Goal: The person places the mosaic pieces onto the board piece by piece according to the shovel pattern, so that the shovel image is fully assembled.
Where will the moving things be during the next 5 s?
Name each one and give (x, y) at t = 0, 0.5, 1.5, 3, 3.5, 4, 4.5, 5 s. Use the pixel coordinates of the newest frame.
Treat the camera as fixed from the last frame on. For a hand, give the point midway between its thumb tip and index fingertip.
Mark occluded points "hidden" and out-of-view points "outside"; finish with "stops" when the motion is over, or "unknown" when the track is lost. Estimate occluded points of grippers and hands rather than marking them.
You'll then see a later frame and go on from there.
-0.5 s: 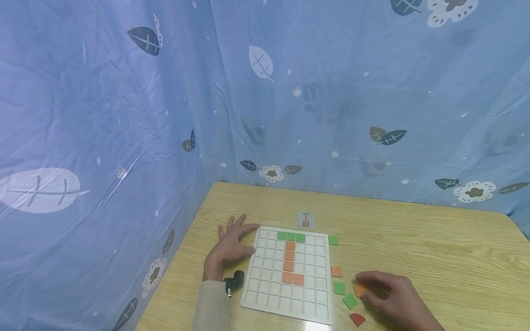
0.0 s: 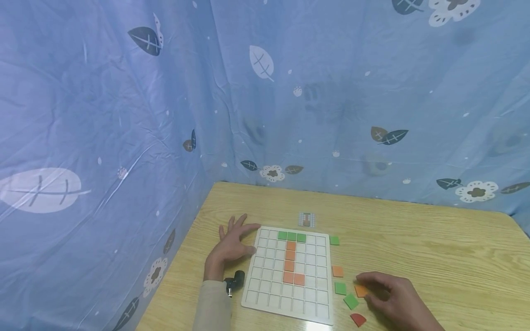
orange square tile: (361, 290) (360, 289) (333, 270) (285, 272) (280, 275) stops
right hand: (363, 293) (362, 293) (336, 272) (285, 275) (279, 277) (277, 277) (281, 275) (305, 268)

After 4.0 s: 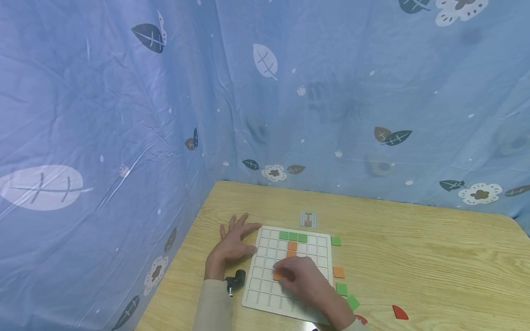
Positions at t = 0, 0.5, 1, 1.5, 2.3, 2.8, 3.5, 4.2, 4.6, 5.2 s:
orange square tile: (339, 272) (339, 272) (339, 272) (339, 272) (339, 272) (339, 272) (338, 272) (339, 265) (328, 264) (302, 279)
right hand: (278, 277) (282, 275) (307, 268) (336, 263) (342, 270) (342, 273) (341, 272) (341, 267) (331, 268) (305, 281)

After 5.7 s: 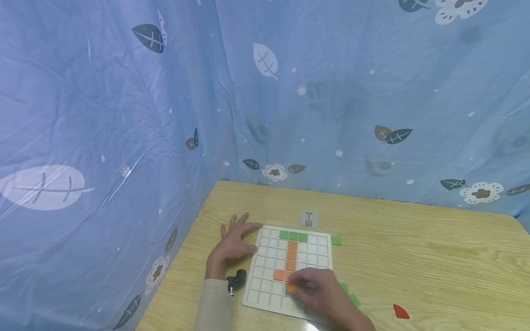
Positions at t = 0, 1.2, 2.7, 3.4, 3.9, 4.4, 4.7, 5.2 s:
green square tile: (336, 240) (336, 240) (336, 240) (336, 240) (335, 241) (338, 243) (335, 250) (316, 261)
right hand: (291, 291) (287, 293) (343, 236) (340, 241) (340, 241) (344, 243) (340, 250) (321, 264)

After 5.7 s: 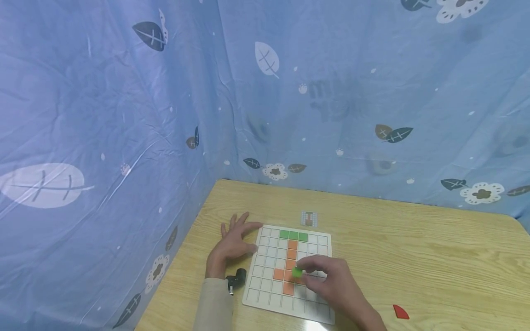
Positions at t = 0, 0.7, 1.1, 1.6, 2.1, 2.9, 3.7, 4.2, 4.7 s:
green square tile: (297, 272) (280, 286) stops
right hand: (300, 277) (281, 288) (280, 288) (278, 287) (277, 287) (316, 287) (351, 295) (355, 302) (353, 303)

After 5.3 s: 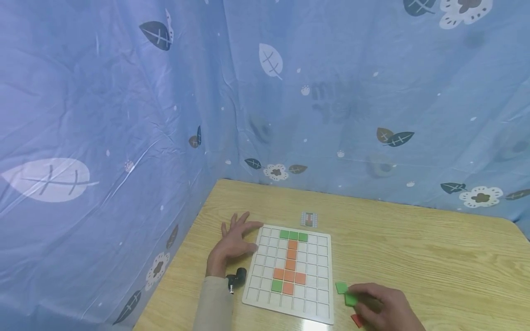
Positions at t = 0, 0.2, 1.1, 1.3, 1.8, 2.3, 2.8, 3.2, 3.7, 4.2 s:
green square tile: (350, 300) (347, 296) (293, 297) (290, 299) stops
right hand: (353, 302) (349, 299) (297, 300) (293, 302) (290, 305) (287, 304) (295, 295) (319, 278) (343, 278) (344, 285)

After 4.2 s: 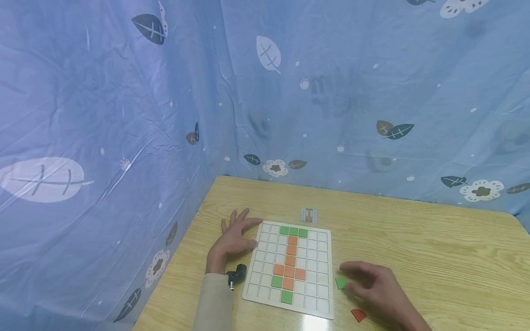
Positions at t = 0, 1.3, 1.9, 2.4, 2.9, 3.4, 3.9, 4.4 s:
green square tile: (341, 282) (339, 281) (339, 280) (338, 278) (320, 282) (307, 285) (300, 287) (298, 287)
right hand: (344, 281) (344, 284) (342, 284) (343, 280) (325, 285) (310, 288) (303, 291) (301, 290)

